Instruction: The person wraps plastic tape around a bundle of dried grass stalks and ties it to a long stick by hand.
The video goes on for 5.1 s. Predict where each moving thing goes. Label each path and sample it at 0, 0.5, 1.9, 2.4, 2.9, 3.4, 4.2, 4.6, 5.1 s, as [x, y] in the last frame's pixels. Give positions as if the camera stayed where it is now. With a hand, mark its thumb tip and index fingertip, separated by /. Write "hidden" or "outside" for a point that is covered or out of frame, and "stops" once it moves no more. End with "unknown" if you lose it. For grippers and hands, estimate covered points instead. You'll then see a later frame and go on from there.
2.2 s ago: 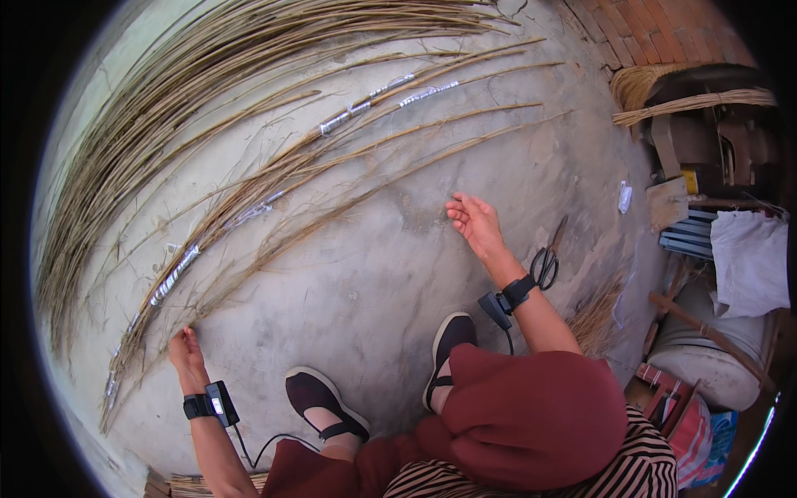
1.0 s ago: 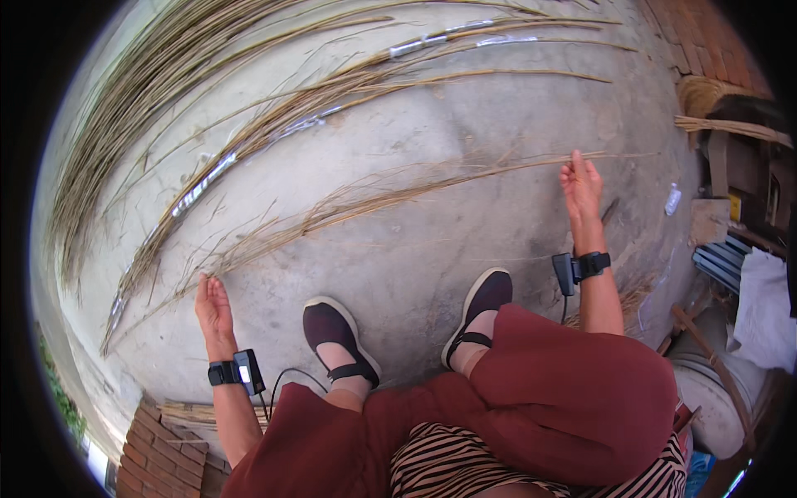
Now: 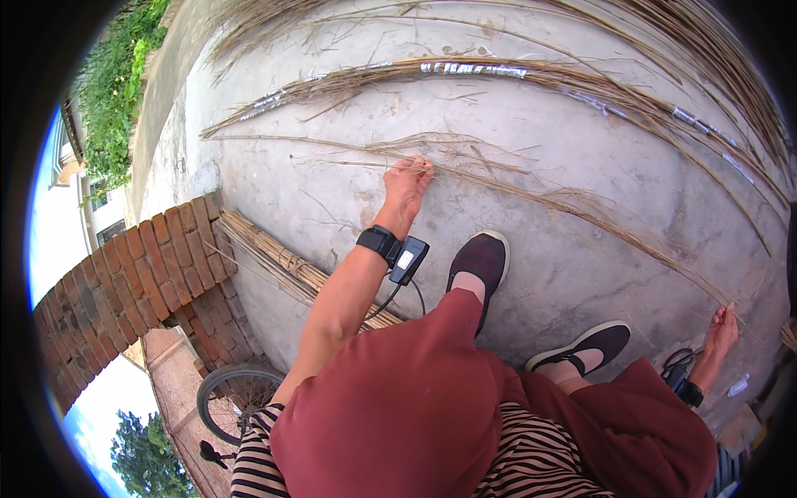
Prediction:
thin bundle of dried grass stalks: [542, 199] [547, 198] [606, 239] [608, 239] [594, 231] [580, 231] [590, 279] [636, 305] [686, 253]
left hand: [422, 157]/[421, 158] [420, 163]/[424, 159] [356, 153]/[363, 150] [351, 153]/[357, 154] [357, 153]/[363, 155] [362, 137]/[350, 158] [647, 327]/[656, 310] [642, 311]/[626, 316] [682, 259]/[661, 252]
right hand: [733, 308]/[727, 309] [723, 289]/[718, 294] [714, 290]/[702, 283] [719, 286]/[707, 278] [713, 285]/[706, 282] [704, 288]/[698, 287] [677, 333]/[672, 327] [667, 320]/[663, 312] [682, 395]/[680, 383]

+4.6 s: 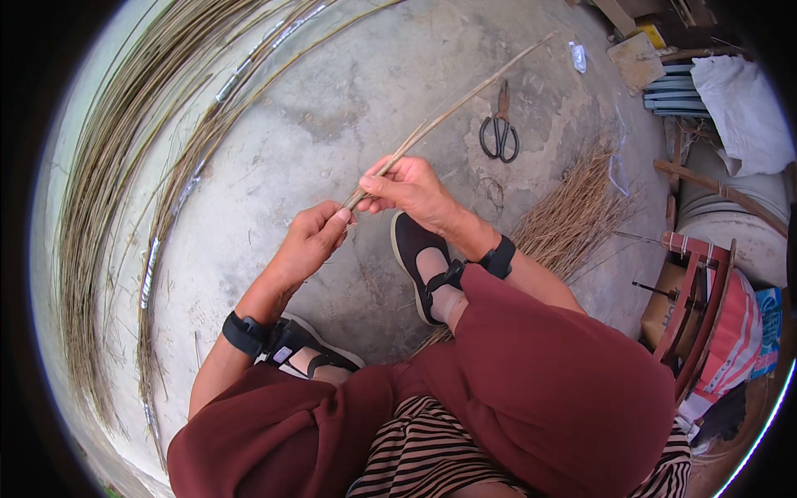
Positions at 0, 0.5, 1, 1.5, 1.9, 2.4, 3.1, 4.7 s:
thin bundle of dried grass stalks: [354, 202] [268, 147] [346, 133] [341, 144] [350, 146] [353, 148] [374, 144] [338, 190]
long strip of clear plastic tape: [616, 168] [616, 168] [616, 168] [623, 165] [623, 167] [627, 163] [449, 139] [418, 160]
left hand: [365, 194]/[370, 213] [279, 154]/[261, 184] [353, 132]/[337, 151] [349, 144]/[338, 154] [356, 148]/[348, 154] [357, 149]/[348, 155] [377, 148]/[365, 150] [396, 123]/[397, 128]
right hand: [389, 164]/[384, 164] [547, 142]/[535, 140] [614, 188]/[614, 185] [617, 182]/[616, 180] [625, 187]/[625, 187] [611, 179]/[609, 186] [502, 144]/[497, 131] [455, 161]/[445, 168]

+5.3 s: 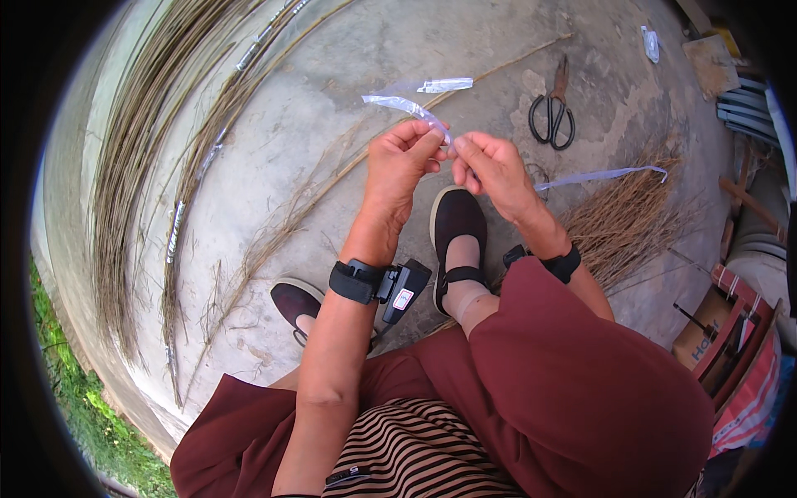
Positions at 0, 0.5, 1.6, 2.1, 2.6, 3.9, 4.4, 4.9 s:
long strip of clear plastic tape: [446, 137] [446, 131] [460, 132] [460, 132] [462, 133] [461, 132] [451, 129] [456, 124]
left hand: [439, 130]/[443, 129] [447, 137]/[442, 137] [453, 140]/[455, 141] [452, 139]/[455, 139] [454, 138]/[455, 139] [449, 135]/[450, 136] [438, 132]/[442, 136] [445, 134]/[452, 138]
right hand: [462, 140]/[448, 156] [451, 144]/[450, 136] [464, 139]/[459, 137] [464, 140]/[457, 142] [469, 137]/[461, 139] [465, 138]/[459, 140] [467, 137]/[461, 137] [471, 133]/[464, 133]

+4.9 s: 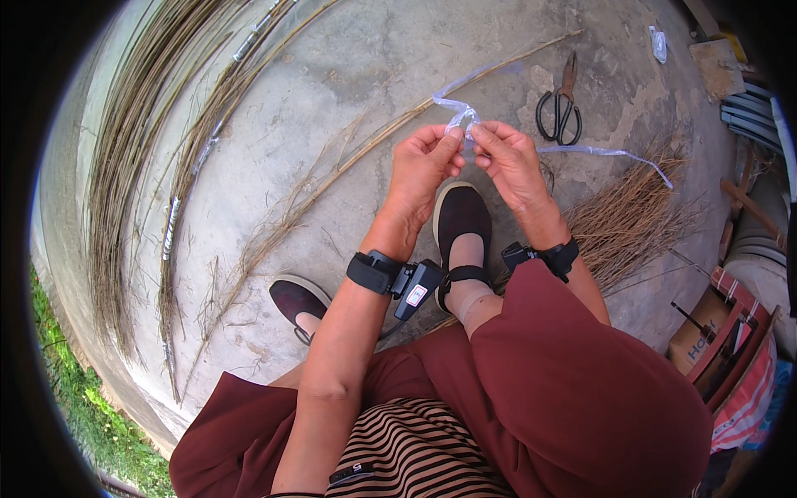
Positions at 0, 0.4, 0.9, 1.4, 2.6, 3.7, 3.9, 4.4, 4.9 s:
long strip of clear plastic tape: [464, 120] [464, 123] [461, 124] [461, 126] [428, 98] [241, 217] [229, 223] [467, 160] [487, 128]
narrow strip of clear plastic tape: hidden hidden hidden hidden hidden [615, 210] [618, 185] stops
left hand: [453, 129]/[460, 134] [465, 137]/[464, 136] [459, 138]/[458, 136] [457, 142]/[455, 140] [227, 65]/[230, 69] [85, 198]/[88, 194] [201, 90]/[214, 99] [468, 162]/[463, 169] [471, 138]/[465, 145]
right hand: [480, 130]/[472, 129] [480, 130]/[470, 130] [476, 133]/[467, 136] [474, 138]/[466, 142] [602, 155]/[597, 157] [627, 170]/[632, 160] [562, 158]/[556, 156] [516, 113]/[490, 119] [590, 100]/[560, 91]

